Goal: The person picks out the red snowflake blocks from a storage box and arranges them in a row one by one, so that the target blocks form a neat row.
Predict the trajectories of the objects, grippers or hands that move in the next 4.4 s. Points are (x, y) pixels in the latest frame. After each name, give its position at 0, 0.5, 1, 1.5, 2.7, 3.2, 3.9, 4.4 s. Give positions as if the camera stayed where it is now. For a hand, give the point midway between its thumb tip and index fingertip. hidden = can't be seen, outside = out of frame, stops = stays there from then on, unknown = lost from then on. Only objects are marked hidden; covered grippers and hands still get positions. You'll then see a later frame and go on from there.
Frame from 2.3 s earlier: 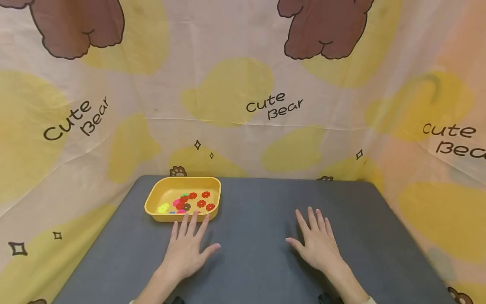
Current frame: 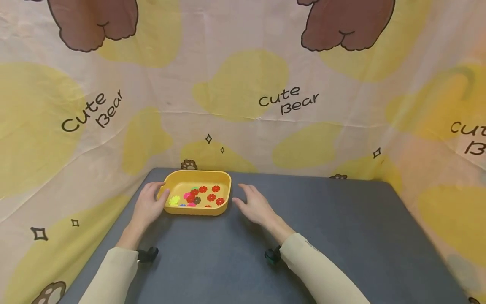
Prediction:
yellow storage box: (195, 193) (195, 192) (199, 193) (212, 196) (250, 208) (254, 211) stops
left hand: (163, 188) (164, 190) (167, 193) (182, 195) (217, 208) (220, 211) (222, 208) (223, 208)
right hand: (232, 192) (223, 192) (225, 194) (240, 198) (281, 211) (286, 214) (278, 201) (253, 203)

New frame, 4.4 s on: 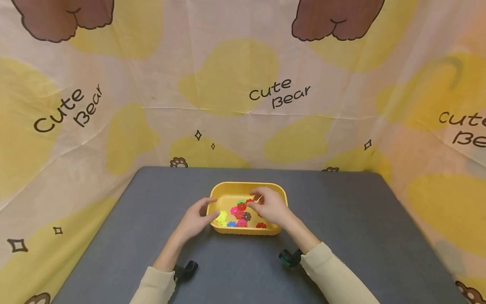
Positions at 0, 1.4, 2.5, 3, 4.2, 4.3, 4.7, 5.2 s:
red snowflake block: (240, 215) (240, 212) (246, 205) (267, 196) (295, 200) stops
right hand: (246, 201) (234, 213) (241, 205) (263, 197) (292, 199) stops

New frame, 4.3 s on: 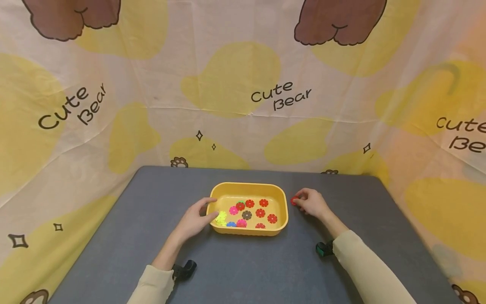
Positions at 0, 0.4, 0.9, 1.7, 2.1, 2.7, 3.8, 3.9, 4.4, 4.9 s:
right hand: (292, 200) (294, 201) (292, 201) (274, 193) (256, 193) (240, 196) (237, 209) stops

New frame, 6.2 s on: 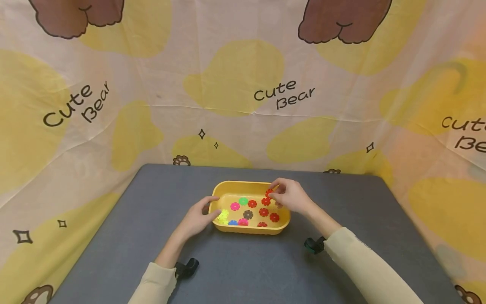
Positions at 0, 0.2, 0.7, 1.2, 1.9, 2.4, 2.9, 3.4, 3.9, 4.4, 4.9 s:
red snowflake block: (270, 193) (281, 193) (303, 194) (307, 201) stops
right hand: (266, 195) (278, 193) (301, 193) (305, 199) (306, 198) (298, 191) (279, 191) (264, 192) (252, 197) (248, 202) (246, 206)

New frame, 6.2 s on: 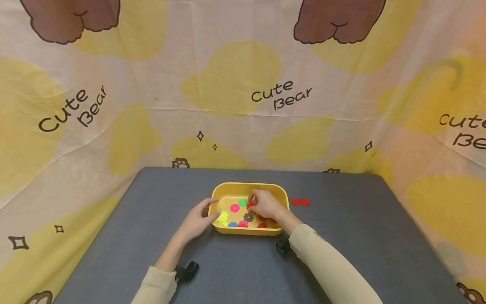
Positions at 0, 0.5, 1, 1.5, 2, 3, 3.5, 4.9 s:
red snowflake block: (251, 204) (251, 199) (260, 198) (280, 194) (305, 193) (316, 202) stops
right hand: (245, 207) (246, 202) (255, 199) (276, 197) (302, 193) (313, 203) (311, 198) (268, 194)

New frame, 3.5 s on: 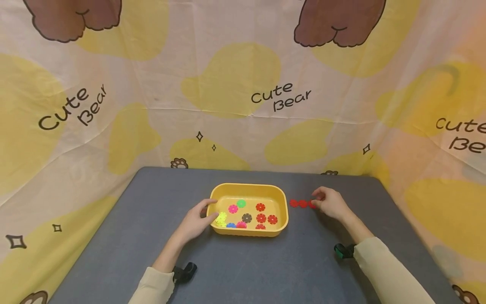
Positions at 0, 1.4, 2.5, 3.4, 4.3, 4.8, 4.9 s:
right hand: (310, 199) (267, 195) (253, 206) (249, 210) (247, 208) (252, 204) (254, 203)

